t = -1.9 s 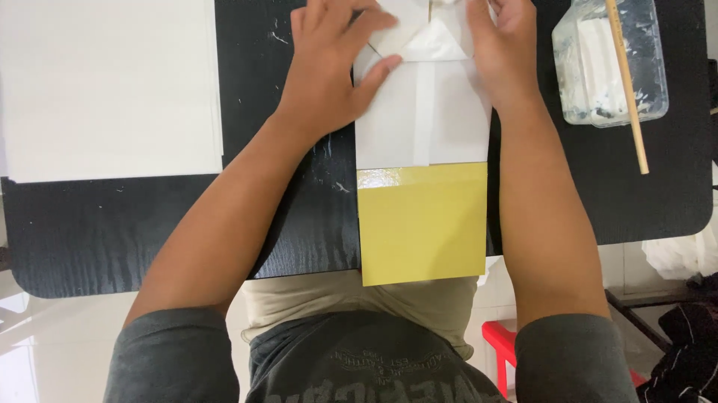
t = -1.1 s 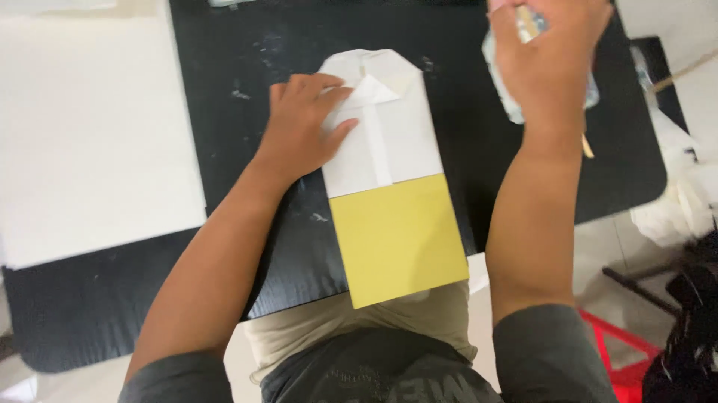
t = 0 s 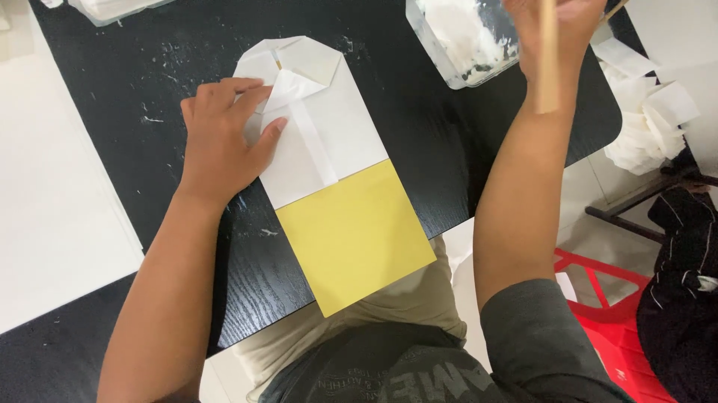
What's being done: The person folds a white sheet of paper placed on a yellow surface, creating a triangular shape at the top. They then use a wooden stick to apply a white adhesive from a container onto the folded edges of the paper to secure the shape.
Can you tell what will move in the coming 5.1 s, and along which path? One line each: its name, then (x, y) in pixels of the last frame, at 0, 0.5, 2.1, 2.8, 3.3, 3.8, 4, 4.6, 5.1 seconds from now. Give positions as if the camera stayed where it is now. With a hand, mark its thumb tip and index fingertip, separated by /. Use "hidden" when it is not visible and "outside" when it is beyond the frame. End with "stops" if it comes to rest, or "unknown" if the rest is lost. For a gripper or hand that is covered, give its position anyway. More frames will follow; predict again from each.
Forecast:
wooden glue brush: hidden hidden hidden outside (669, 46) (638, 31) (628, 36) (633, 41) (634, 48)
left hand: (280, 121)/(271, 96) (278, 122)/(268, 97) (268, 116)/(265, 91) (240, 104)/(239, 85) (237, 104)/(238, 85) (252, 111)/(244, 85) (254, 113)/(247, 85) (250, 114)/(247, 86) (247, 113)/(249, 87)

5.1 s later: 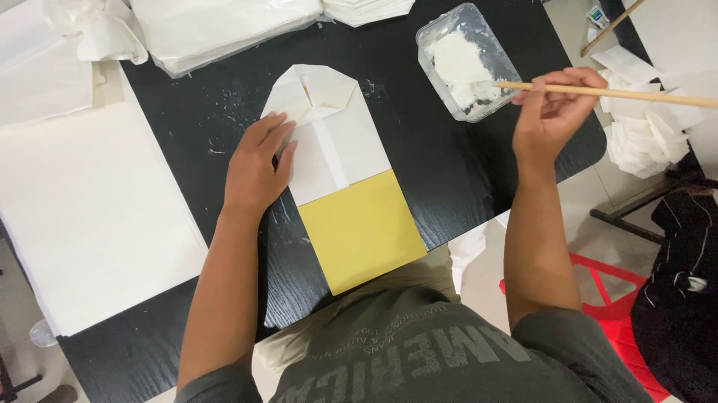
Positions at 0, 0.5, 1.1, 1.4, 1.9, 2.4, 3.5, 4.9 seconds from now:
wooden glue brush: (600, 93) (562, 66) (555, 35) (580, 56) (590, 70) (563, 46) (376, 53) (387, 55)
left hand: (290, 144)/(292, 124) (298, 142)/(292, 111) (333, 144)/(314, 102) (332, 146)/(321, 109) (335, 147)/(321, 107) (336, 151)/(333, 116) (352, 161)/(336, 129) (356, 165)/(343, 132)
right hand: (542, 81)/(566, 74) (558, 58)/(572, 54) (540, 30)/(568, 10) (522, 57)/(542, 42) (527, 62)/(549, 54) (540, 42)/(558, 32) (337, 81)/(347, 54) (339, 85)/(351, 59)

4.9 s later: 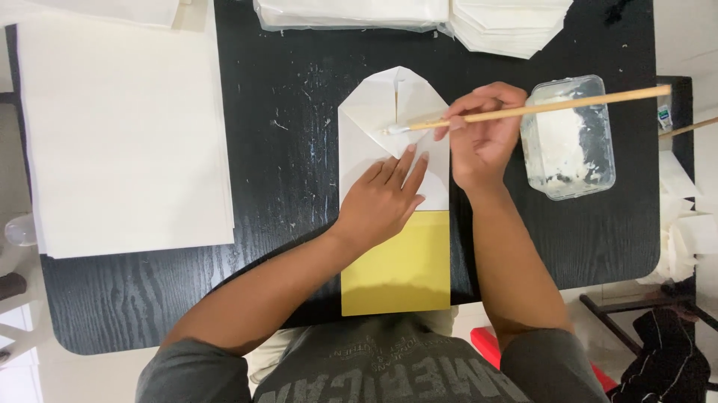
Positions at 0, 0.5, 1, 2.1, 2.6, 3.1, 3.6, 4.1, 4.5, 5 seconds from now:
wooden glue brush: (525, 110) (522, 112) (526, 110) (554, 98) (530, 90) (534, 88) (554, 87) (556, 92) (561, 94) (577, 96)
left hand: (423, 196)/(426, 158) (422, 196)/(424, 159) (423, 197)/(425, 160) (425, 199)/(422, 171) (370, 147)/(385, 129) stops
right hand: (455, 116)/(481, 95) (452, 120)/(479, 97) (453, 123)/(477, 104) (485, 102)/(508, 93) (467, 112)/(486, 91) (471, 114)/(487, 91) (485, 106)/(503, 86) (481, 105)/(501, 89) (484, 104)/(501, 90) (496, 101)/(514, 89)

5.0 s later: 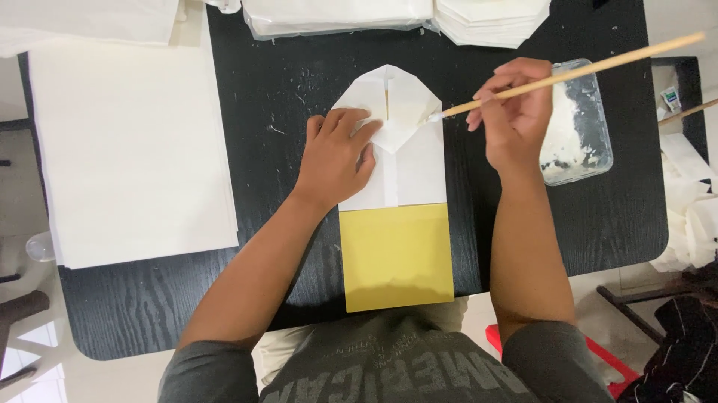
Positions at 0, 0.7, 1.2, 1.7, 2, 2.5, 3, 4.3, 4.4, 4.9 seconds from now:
wooden glue brush: (559, 77) (516, 83) (578, 81) (598, 144) (652, 133) (586, 124) stops
left hand: (367, 145)/(377, 127) (366, 145)/(377, 127) (368, 144)/(380, 125) (368, 149)/(379, 127) (372, 149)/(380, 124) (372, 148)/(381, 124) (372, 145)/(379, 125) (377, 133)/(381, 116) (376, 138)/(379, 120) (378, 150)/(369, 128)
right hand: (481, 89)/(497, 76) (449, 105)/(465, 89) (533, 78)/(531, 77) (610, 167)/(582, 137) (640, 141)/(635, 119) (579, 131)/(585, 108) (559, 122)/(585, 92) (405, 131)/(389, 112) (404, 133)/(389, 113) (393, 137)/(387, 111)

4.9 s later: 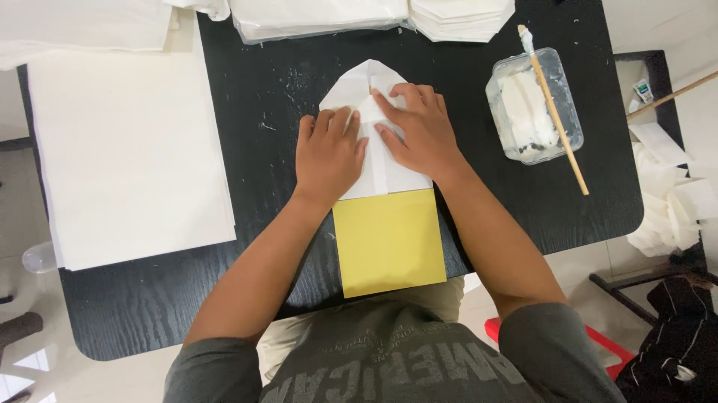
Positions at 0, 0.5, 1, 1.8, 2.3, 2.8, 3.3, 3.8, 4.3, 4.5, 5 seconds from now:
left hand: (365, 139)/(356, 120) (366, 141)/(355, 120) (368, 143)/(354, 121) (366, 142)/(352, 115) (368, 144)/(352, 116) (369, 151)/(347, 113) (394, 148)/(379, 106) (382, 151)/(356, 115) (383, 143)/(363, 119) (382, 147)/(371, 106) (385, 148)/(368, 114)
right hand: (378, 126)/(371, 103) (374, 126)/(374, 97) (383, 124)/(386, 95) (379, 131)/(381, 93) (377, 130)/(372, 95) (384, 123)/(379, 91) (387, 121)/(395, 78) (374, 127)/(366, 97) (455, 83)/(450, 78) (525, 75)/(525, 75) (535, 94)/(535, 102)

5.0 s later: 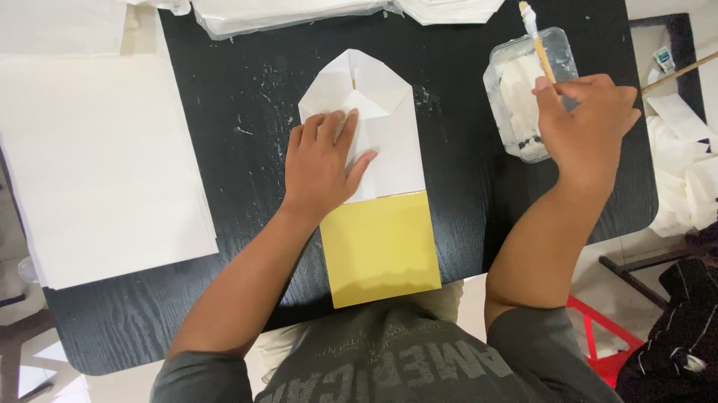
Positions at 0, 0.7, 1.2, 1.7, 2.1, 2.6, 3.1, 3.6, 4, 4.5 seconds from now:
wooden glue brush: (558, 95) (653, 107) (697, 62) (669, 53) (667, 50) (691, 63) (672, 69) (636, 66) (640, 68) (535, 100)
folded white paper: (360, 128) (360, 128) (360, 128) (360, 128) (360, 128) (360, 128) (360, 128) (368, 137) (377, 168) (376, 160)
yellow board: (379, 249) (379, 249) (379, 249) (379, 249) (379, 249) (379, 249) (379, 249) (376, 256) (385, 287) (385, 284)
left hand: (372, 151)/(352, 115) (370, 152)/(354, 116) (371, 151)/(356, 113) (372, 150)/(356, 112) (372, 150)/(356, 112) (371, 152)/(355, 113) (341, 127)/(343, 121) (343, 118)/(340, 83) (351, 146)/(352, 127) (400, 160)/(393, 114)
right hand: (538, 85)/(539, 93) (636, 92)/(665, 59) (701, 61)/(674, 56) (605, 50)/(613, 40) (607, 46)/(614, 39) (627, 51)/(631, 48) (671, 60)/(675, 58) (648, 64)/(656, 51) (644, 59)/(651, 55) (484, 90)/(497, 91)

